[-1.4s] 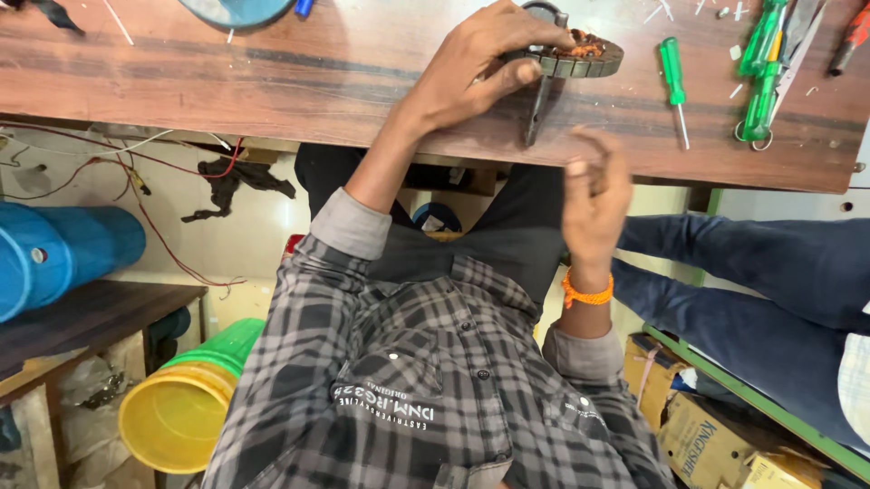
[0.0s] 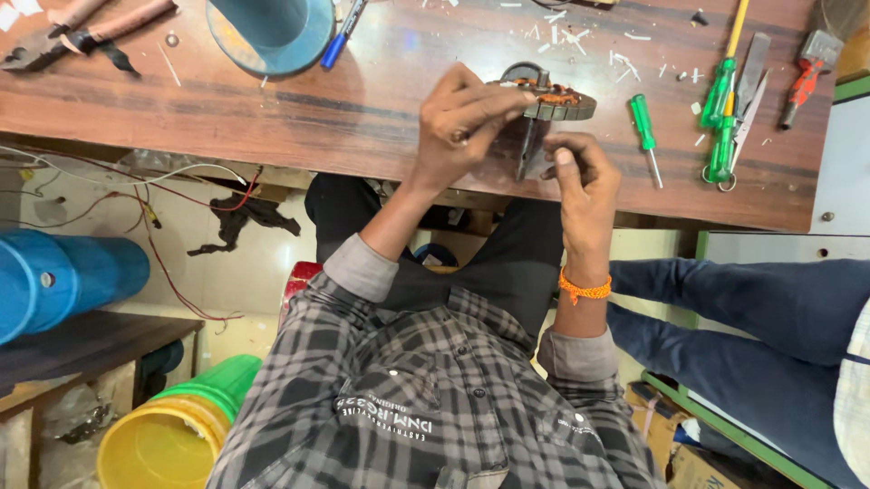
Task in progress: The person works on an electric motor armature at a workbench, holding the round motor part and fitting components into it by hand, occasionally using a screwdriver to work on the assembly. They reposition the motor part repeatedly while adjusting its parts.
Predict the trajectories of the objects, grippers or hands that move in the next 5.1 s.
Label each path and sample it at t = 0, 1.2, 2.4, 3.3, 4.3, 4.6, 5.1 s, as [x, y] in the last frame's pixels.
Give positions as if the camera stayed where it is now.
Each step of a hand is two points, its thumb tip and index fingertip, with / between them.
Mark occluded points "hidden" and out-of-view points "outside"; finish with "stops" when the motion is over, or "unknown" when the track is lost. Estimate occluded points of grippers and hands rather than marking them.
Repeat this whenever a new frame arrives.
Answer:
copper-wound motor armature with shaft: [542, 103] [533, 96] [525, 104] [523, 106] [504, 87] stops
left hand: [510, 110]/[526, 95] [524, 155]/[539, 123] [514, 131]/[503, 123] [506, 124]/[537, 90] [485, 109]/[508, 68] [467, 132]/[501, 112] [468, 133]/[492, 113]
right hand: [558, 148]/[548, 142] [535, 151]/[537, 141] [568, 60]/[574, 55] [542, 150]/[546, 138] [509, 139]/[503, 121] [502, 144]/[498, 127] [495, 147]/[499, 129]

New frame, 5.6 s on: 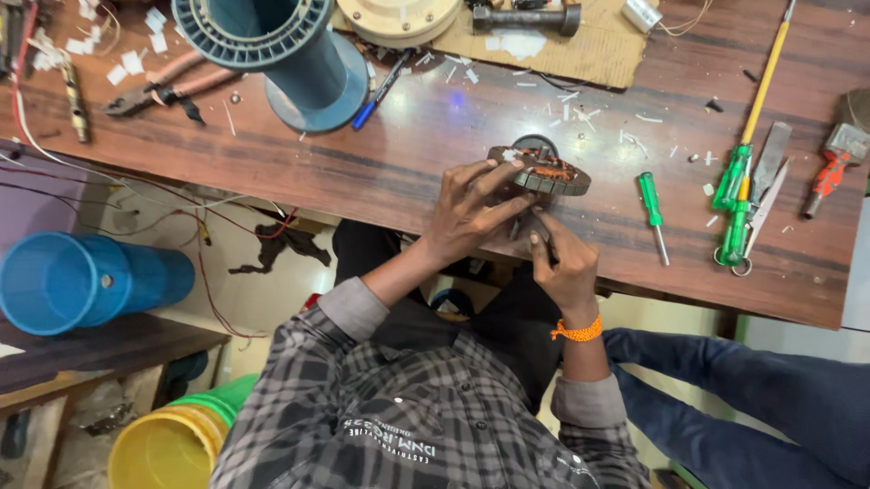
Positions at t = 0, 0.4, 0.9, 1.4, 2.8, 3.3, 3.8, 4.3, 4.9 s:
copper-wound motor armature with shaft: [540, 173] [550, 170] [539, 172] [556, 174] [557, 177] [554, 175] [552, 174] [545, 169] [547, 166]
left hand: [515, 219]/[529, 196] [526, 214]/[532, 201] [533, 203]/[523, 195] [545, 200]/[543, 181] [540, 203]/[567, 182] [519, 215]/[542, 201] [512, 205]/[539, 195] [505, 202]/[539, 194] [505, 194]/[540, 186]
right hand: [535, 230]/[539, 210] [565, 238]/[568, 228] [559, 161]/[563, 158] [600, 144]/[605, 142] [565, 218]/[563, 207] [554, 238]/[551, 224] stops

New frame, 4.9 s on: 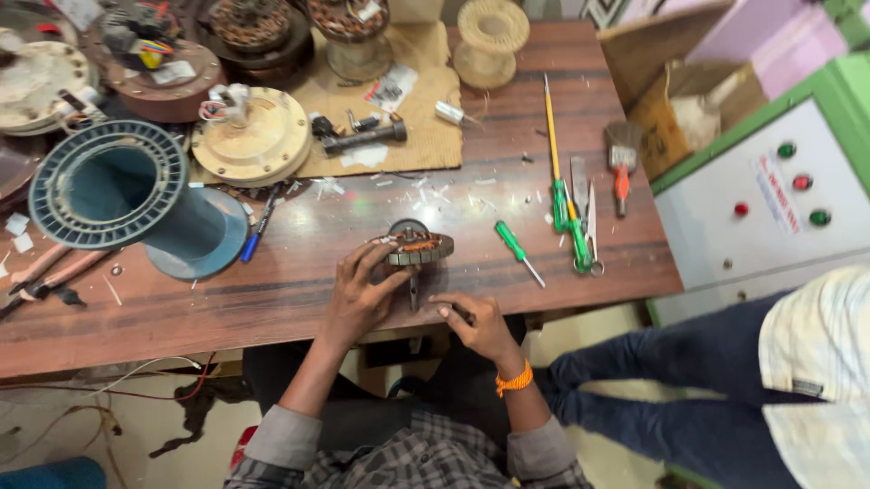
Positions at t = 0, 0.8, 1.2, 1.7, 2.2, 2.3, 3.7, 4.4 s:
short green-handled screwdriver: [519, 253] [519, 253] [519, 253] [519, 253] [519, 253] [519, 253] [519, 253] [469, 286]
left hand: [388, 284]/[412, 268] [406, 288]/[417, 267] [428, 288]/[425, 273] [425, 277]/[417, 274] [425, 276]/[415, 277] [426, 270]/[411, 272] [413, 279]/[417, 240] [425, 271]/[422, 238]
right hand: [442, 309]/[435, 299] [451, 302]/[447, 292] [460, 312]/[459, 304] [424, 238]/[429, 236] [428, 227]/[431, 223] [431, 221]/[434, 219] [525, 252]/[534, 224] [456, 282]/[470, 273]

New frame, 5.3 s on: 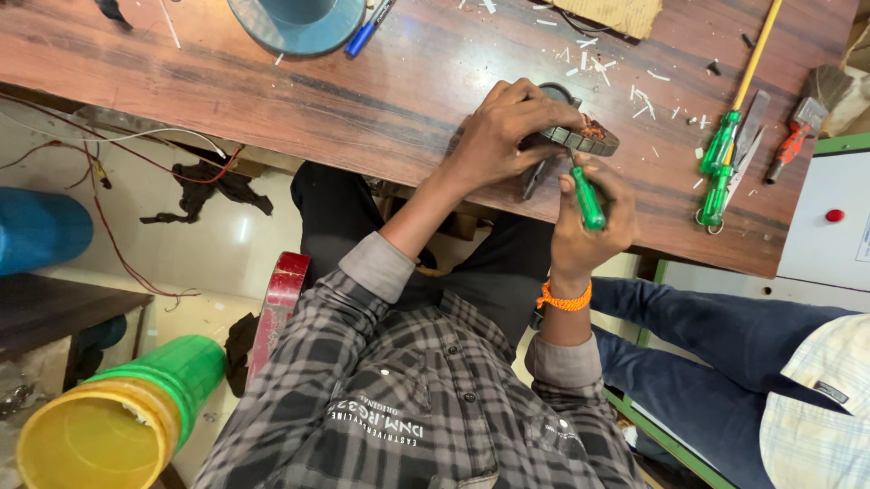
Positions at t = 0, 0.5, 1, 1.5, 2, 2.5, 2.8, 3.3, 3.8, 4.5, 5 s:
short green-handled screwdriver: [583, 186] [614, 198] [575, 190] [702, 193] [648, 162] stops
left hand: [560, 156]/[578, 120] [563, 156]/[583, 125] [556, 149]/[576, 118] [561, 157]/[578, 118] [557, 156]/[574, 130] [548, 151]/[566, 122] [539, 146]/[561, 115] [522, 157]/[549, 157] [539, 168]/[537, 159] [554, 157]/[544, 154] [561, 151]/[541, 142]
right hand: [562, 172]/[590, 170] [595, 183]/[609, 181] [558, 171]/[582, 172] [690, 185]/[693, 192] [658, 176]/[665, 168] [558, 169]/[565, 166] [552, 176]/[557, 162] [551, 180]/[553, 161] [590, 182]/[593, 176] [585, 99]/[589, 95] [588, 104]/[592, 98]

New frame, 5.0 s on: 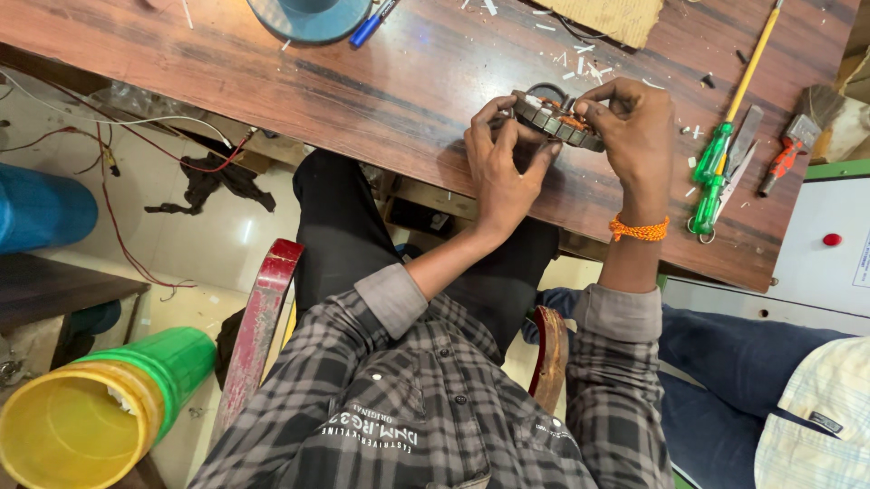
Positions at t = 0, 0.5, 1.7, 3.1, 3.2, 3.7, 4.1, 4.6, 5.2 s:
left hand: [554, 148]/[534, 138] [555, 150]/[593, 99] [552, 169]/[583, 101] [555, 157]/[556, 158] [551, 152]/[552, 155] [559, 145]/[553, 146] [558, 152]/[603, 96] [551, 152]/[585, 124] [541, 144]/[577, 122]
right hand: [582, 105]/[587, 100] [597, 102]/[604, 98] [576, 178]/[580, 169] [588, 106]/[587, 102] [589, 103]/[588, 99] [619, 97]/[622, 91] [647, 119]/[648, 120] [584, 180]/[589, 175] [549, 176]/[552, 166]

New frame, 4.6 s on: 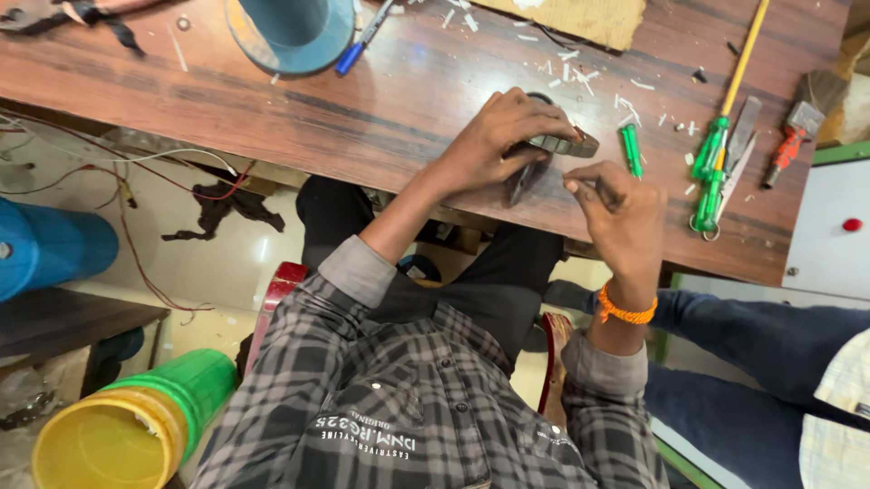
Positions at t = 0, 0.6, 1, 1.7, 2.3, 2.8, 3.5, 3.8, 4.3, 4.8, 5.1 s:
copper-wound motor armature with shaft: [552, 139] [542, 131] [545, 129] [541, 129] [538, 134] [543, 125] [539, 117] [539, 118] [541, 127] [549, 128] [551, 126]
left hand: [540, 158]/[569, 129] [530, 151]/[562, 128] [539, 157]/[553, 118] [532, 156]/[550, 119] [521, 157]/[542, 131] [530, 149]/[547, 120] [505, 159]/[540, 153] [506, 168]/[529, 151] [508, 178]/[535, 157] [522, 188]/[532, 174] [528, 181]/[523, 169]
right hand: [575, 184]/[580, 178] [540, 181]/[543, 172] [527, 180]/[527, 176] [529, 194]/[525, 182] [532, 199]/[529, 187] [535, 188]/[530, 174] [530, 178]/[528, 169] [533, 180]/[529, 169] [532, 190]/[533, 181] [536, 215]/[535, 201] [575, 191]/[578, 185]

